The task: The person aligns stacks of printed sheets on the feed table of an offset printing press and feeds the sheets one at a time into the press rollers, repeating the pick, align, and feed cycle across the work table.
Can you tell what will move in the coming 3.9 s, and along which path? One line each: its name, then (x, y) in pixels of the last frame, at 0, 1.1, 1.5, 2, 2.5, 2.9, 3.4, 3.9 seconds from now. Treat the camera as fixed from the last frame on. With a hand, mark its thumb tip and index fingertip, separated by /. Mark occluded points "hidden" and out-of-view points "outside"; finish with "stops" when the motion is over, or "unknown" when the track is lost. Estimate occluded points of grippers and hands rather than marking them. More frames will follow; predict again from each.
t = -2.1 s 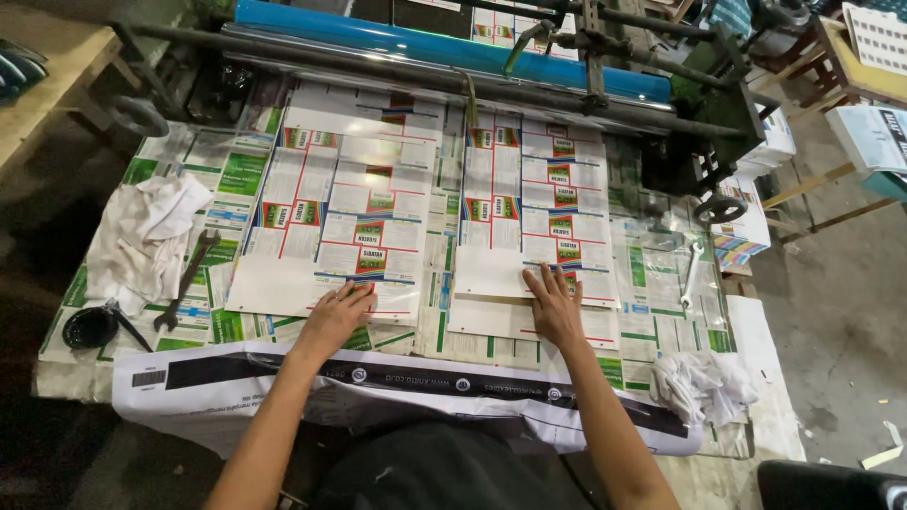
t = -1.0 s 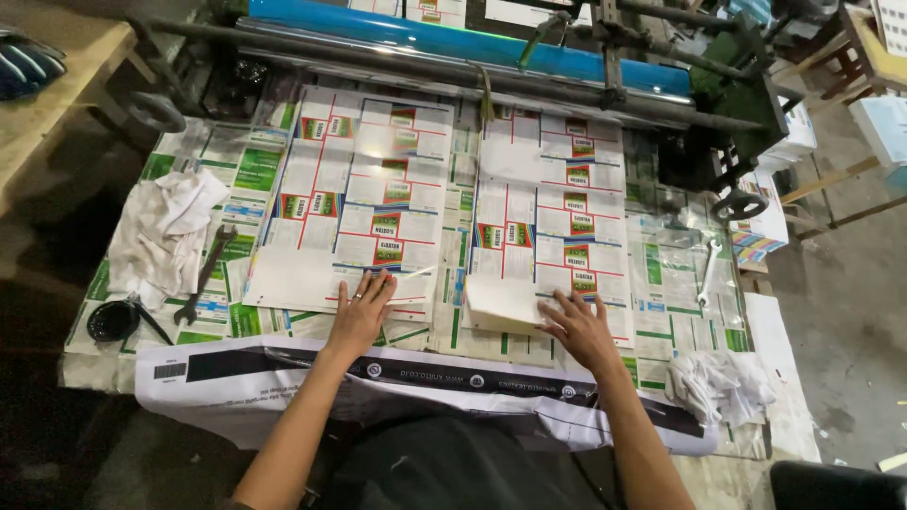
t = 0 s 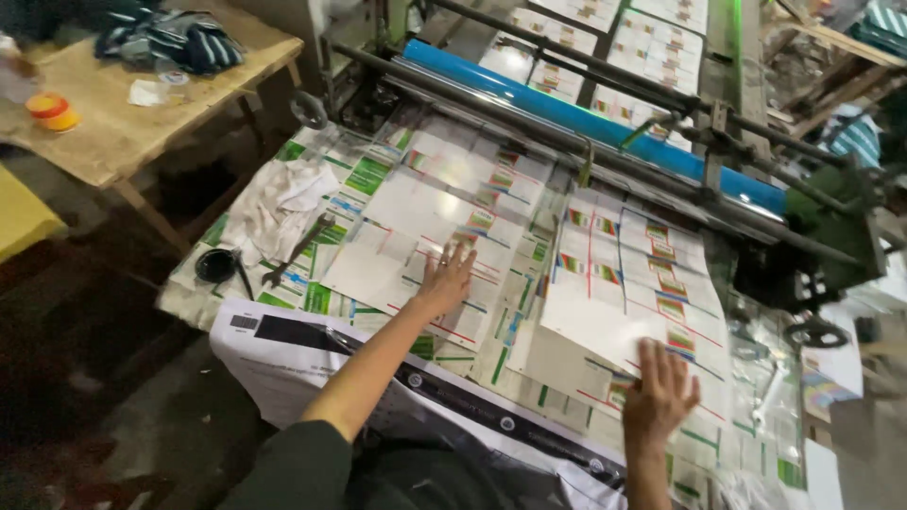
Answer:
printed sheet: (451, 195) (491, 139) hidden hidden hidden hidden hidden hidden
printed sheet: (411, 283) (468, 225) (496, 223) (481, 234) (478, 226) (486, 215) (597, 233) (597, 233)
printed sheet: hidden hidden hidden hidden hidden (393, 308) (452, 286) (460, 247)
printed sheet: (631, 290) (645, 263) (647, 257) (661, 224) (661, 224) hidden hidden hidden
printed sheet: hidden (669, 339) (669, 339) (669, 339) (655, 310) (665, 303) (704, 359) (657, 326)
left hand: (468, 284)/(471, 251) (442, 325)/(449, 311) (441, 301)/(454, 276) (441, 337)/(453, 313) (453, 319)/(463, 296) (448, 306)/(460, 280) (448, 310)/(459, 283) (439, 351)/(456, 304)
right hand: (647, 376)/(644, 341) (592, 349)/(596, 319) (584, 361)/(598, 324) (577, 402)/(582, 368) (596, 393)/(593, 366) (615, 377)/(604, 355) (594, 419)/(594, 388) (580, 406)/(582, 372)

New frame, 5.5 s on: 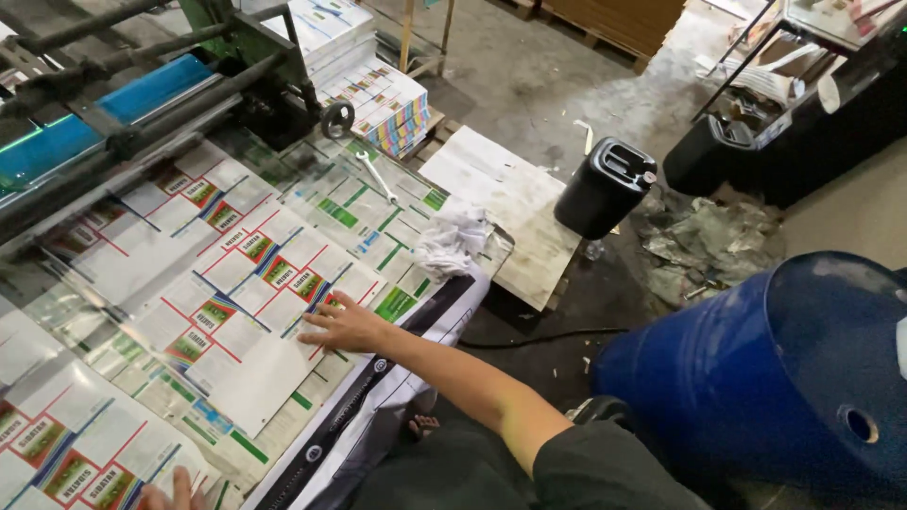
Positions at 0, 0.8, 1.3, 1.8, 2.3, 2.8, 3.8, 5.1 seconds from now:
printed sheet: (71, 453) outside outside outside outside hidden hidden hidden
printed sheet: (255, 312) (205, 287) (182, 306) (191, 315) (173, 293) (161, 270) (87, 231) hidden
printed sheet: hidden hidden hidden hidden hidden (290, 330) (207, 288) (208, 296)
left hand: (155, 483)/(141, 468) (198, 453)/(179, 431) (167, 442)/(146, 416) (185, 492)/(144, 477) outside/(147, 496) outside/(144, 500) outside/(153, 493) (166, 477)/(118, 463)
right hand: (326, 348)/(300, 335) (321, 321)/(312, 315) (306, 308)/(289, 308) (328, 345)/(298, 346) (291, 336)/(263, 325) (271, 319)/(242, 307) (291, 330)/(293, 330) (334, 352)/(295, 349)

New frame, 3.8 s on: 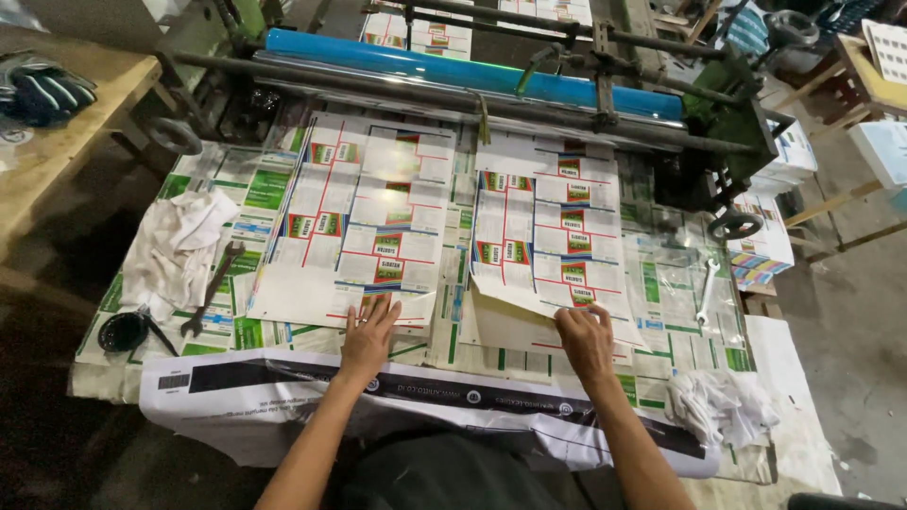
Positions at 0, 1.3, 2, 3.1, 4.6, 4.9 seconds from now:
printed sheet: (354, 224) (384, 141) (384, 141) hidden hidden hidden
printed sheet: hidden (340, 258) (351, 239) (363, 228) (380, 161) (380, 161)
printed sheet: (550, 244) (542, 248) (546, 224) (549, 167) hidden hidden
printed sheet: hidden hidden (541, 336) (550, 271) (550, 257) (545, 245)
left hand: (394, 330)/(398, 305) (406, 305)/(404, 271) (390, 334)/(392, 312) (391, 326)/(399, 306) (415, 334)/(410, 279) (405, 346)/(403, 297)
right hand: (557, 322)/(558, 324) (551, 363)/(538, 332) (541, 312)/(540, 286) (554, 339)/(542, 317) (562, 368)/(547, 336) (548, 347)/(541, 318)

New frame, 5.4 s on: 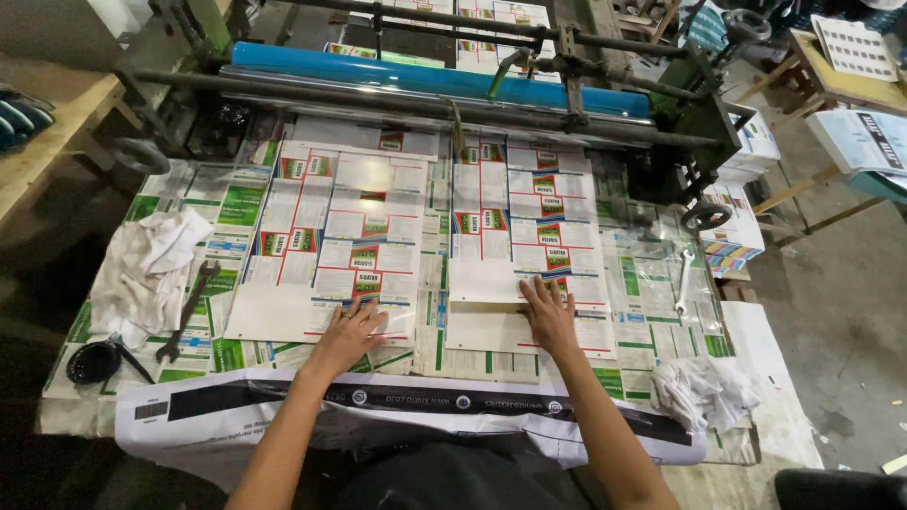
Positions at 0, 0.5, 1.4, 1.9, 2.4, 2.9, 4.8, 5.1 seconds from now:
printed sheet: (333, 244) (336, 237) (339, 239) (352, 217) (357, 171) (357, 171) hidden hidden
printed sheet: hidden hidden hidden (322, 310) (322, 310) (335, 262) hidden hidden
printed sheet: (524, 220) (517, 208) (523, 157) hidden hidden hidden hidden hidden
printed sheet: (527, 333) (527, 333) (528, 256) (531, 241) (534, 246) (533, 252) (558, 181) hidden
left hand: (382, 341)/(384, 315) (353, 313)/(359, 282) (385, 332)/(394, 307) (391, 301)/(401, 280) (398, 307)/(400, 271) (393, 357)/(386, 308) unknown
right hand: (522, 306)/(522, 281) (498, 321)/(507, 280) (547, 338)/(539, 322) (554, 330)/(554, 324) (554, 325)/(553, 315) (532, 347)/(527, 319) (551, 334)/(551, 335) (557, 332)/(551, 313)

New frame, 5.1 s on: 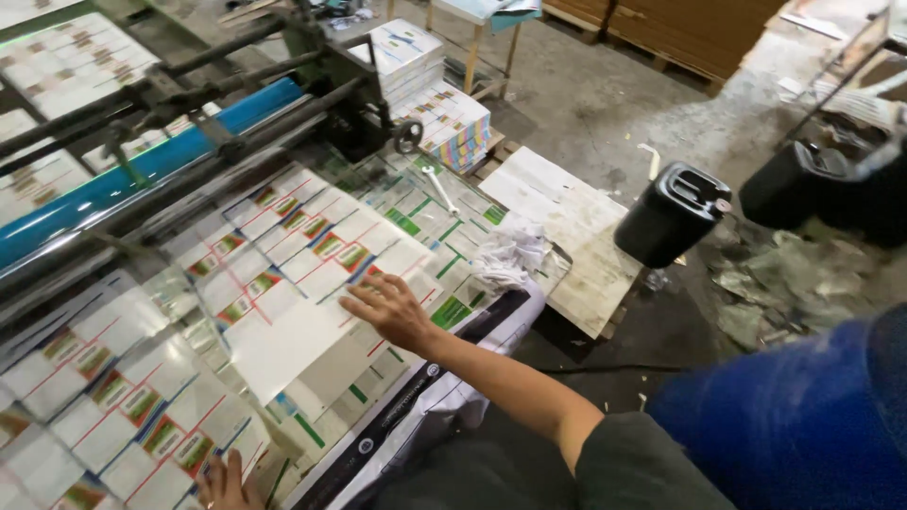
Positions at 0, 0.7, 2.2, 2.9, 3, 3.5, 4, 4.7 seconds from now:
printed sheet: hidden outside outside (23, 401) (12, 394) outside outside hidden
printed sheet: hidden hidden hidden outside outside outside outside (43, 457)
printed sheet: (298, 276) (284, 258) (229, 201) hidden hidden hidden hidden hidden
printed sheet: hidden hidden (314, 290) (299, 267) (295, 270) (274, 268) (281, 267) (291, 255)
right hand: (364, 309)/(344, 301) (369, 318)/(346, 301) (390, 341)/(364, 315) (392, 321)/(381, 312) (389, 316)/(382, 311) (373, 313)/(373, 309) (376, 318)/(376, 314) (370, 299)/(362, 291)

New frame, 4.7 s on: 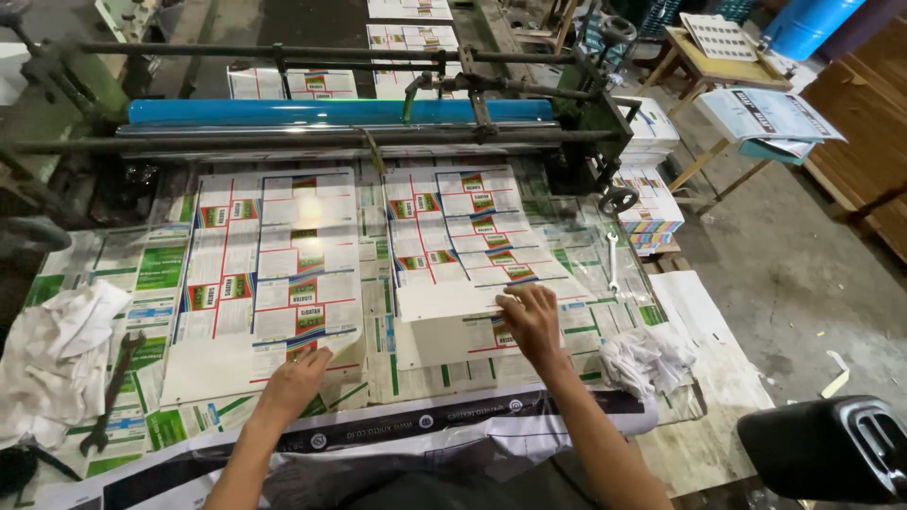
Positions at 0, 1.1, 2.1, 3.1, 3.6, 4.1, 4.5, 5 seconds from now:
printed sheet: (269, 276) (270, 270) (263, 262) (281, 238) (266, 194) (266, 194) hidden hidden
printed sheet: hidden hidden hidden (252, 333) (252, 333) (233, 292) (231, 279) (211, 272)
printed sheet: (471, 244) (464, 250) (453, 178) hidden hidden hidden hidden hidden
printed sheet: hidden hidden (467, 276) (463, 258) (464, 262) (456, 242) (451, 233) (444, 210)
left hand: (320, 371)/(327, 353) (334, 370)/(335, 341) (329, 354)/(329, 326) (341, 308)/(342, 283) (354, 363)/(340, 327) (329, 382)/(323, 350) (313, 375)/(315, 360) (307, 349)/(305, 330)
right hand: (498, 315)/(497, 305) (489, 332)/(476, 309) (470, 367)/(477, 316) (507, 336)/(494, 319) (496, 361)/(486, 334) (483, 337)/(477, 312) (480, 318)/(474, 295) (469, 292)/(467, 264)

